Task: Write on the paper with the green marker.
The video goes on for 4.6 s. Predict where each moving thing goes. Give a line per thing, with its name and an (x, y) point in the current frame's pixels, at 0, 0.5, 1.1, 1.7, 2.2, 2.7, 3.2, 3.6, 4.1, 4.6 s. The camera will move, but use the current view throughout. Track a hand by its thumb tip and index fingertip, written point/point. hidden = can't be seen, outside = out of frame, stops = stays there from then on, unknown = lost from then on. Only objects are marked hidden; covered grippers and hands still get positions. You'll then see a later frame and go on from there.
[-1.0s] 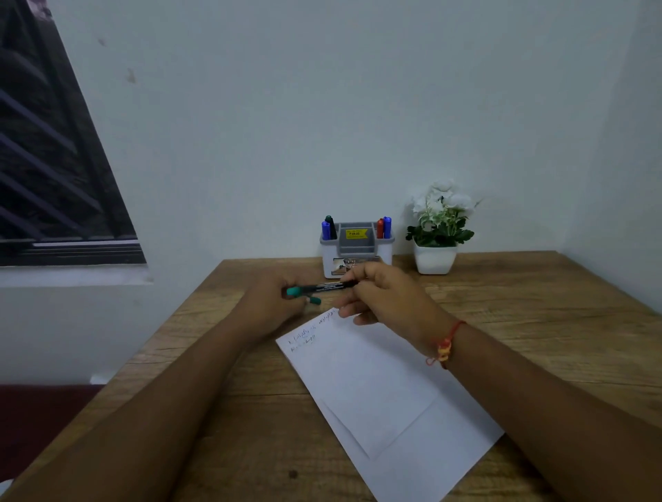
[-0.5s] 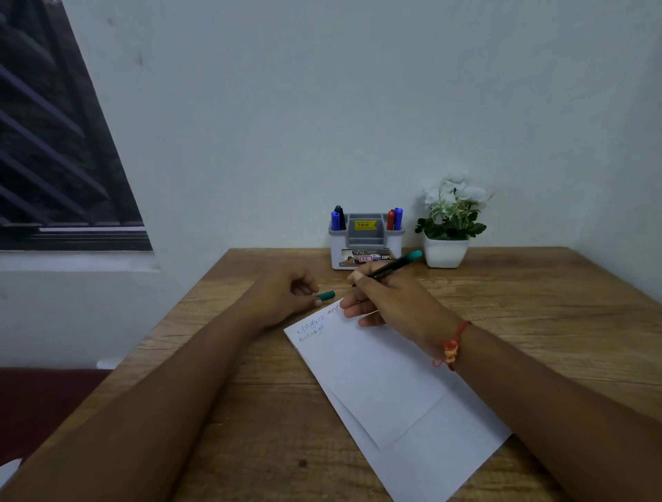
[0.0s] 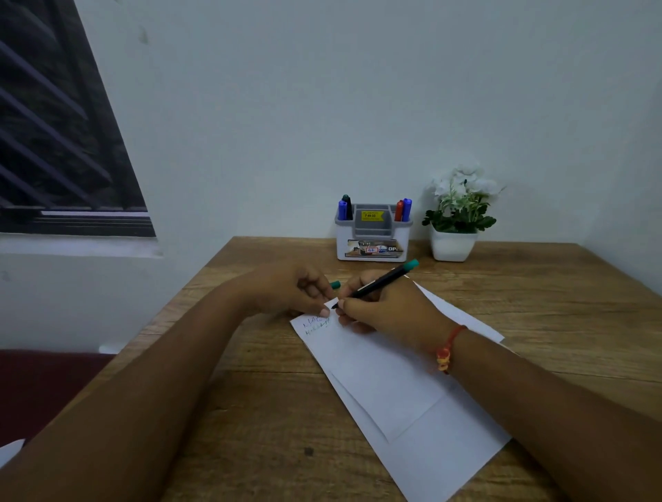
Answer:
right hand: (341, 301)/(339, 302) (346, 304)/(347, 313) (343, 307)/(349, 314) (347, 305)/(351, 314) (350, 306)/(352, 316) (353, 306)/(353, 313) (355, 306)/(356, 315) (360, 291)/(361, 303) (358, 298)/(365, 312) (359, 297)/(365, 310)

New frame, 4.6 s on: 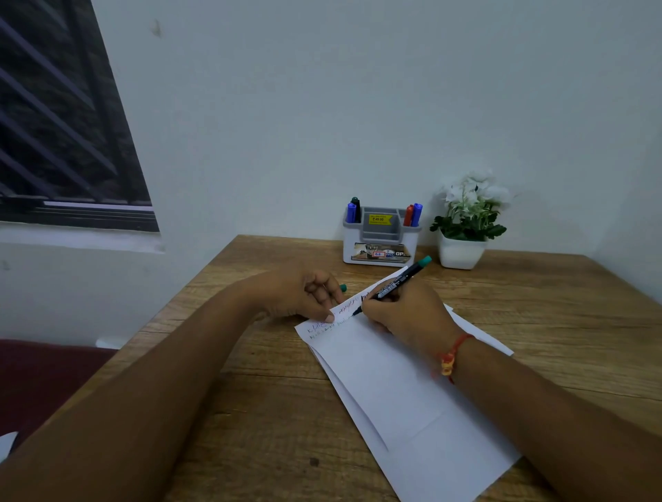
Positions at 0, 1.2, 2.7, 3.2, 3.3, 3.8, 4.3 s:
green marker with black barrel: (393, 285) (413, 267) (404, 254) (400, 253) (386, 242) (376, 194) (377, 213)
green marker cap: (342, 288) (341, 288) (353, 262) (350, 258) (339, 241) (355, 177) (373, 197)
left hand: (333, 320)/(342, 302) (343, 287)/(338, 274) (362, 274)/(364, 257) (360, 268)/(356, 256) (352, 248)/(349, 236) (362, 180)/(349, 162) (373, 197)/(376, 201)
right hand: (367, 302)/(373, 316) (392, 266)/(382, 273) (394, 241)/(388, 262) (387, 242)/(374, 257) (401, 236)/(384, 255) (376, 272)/(379, 272) (380, 271)/(383, 267)

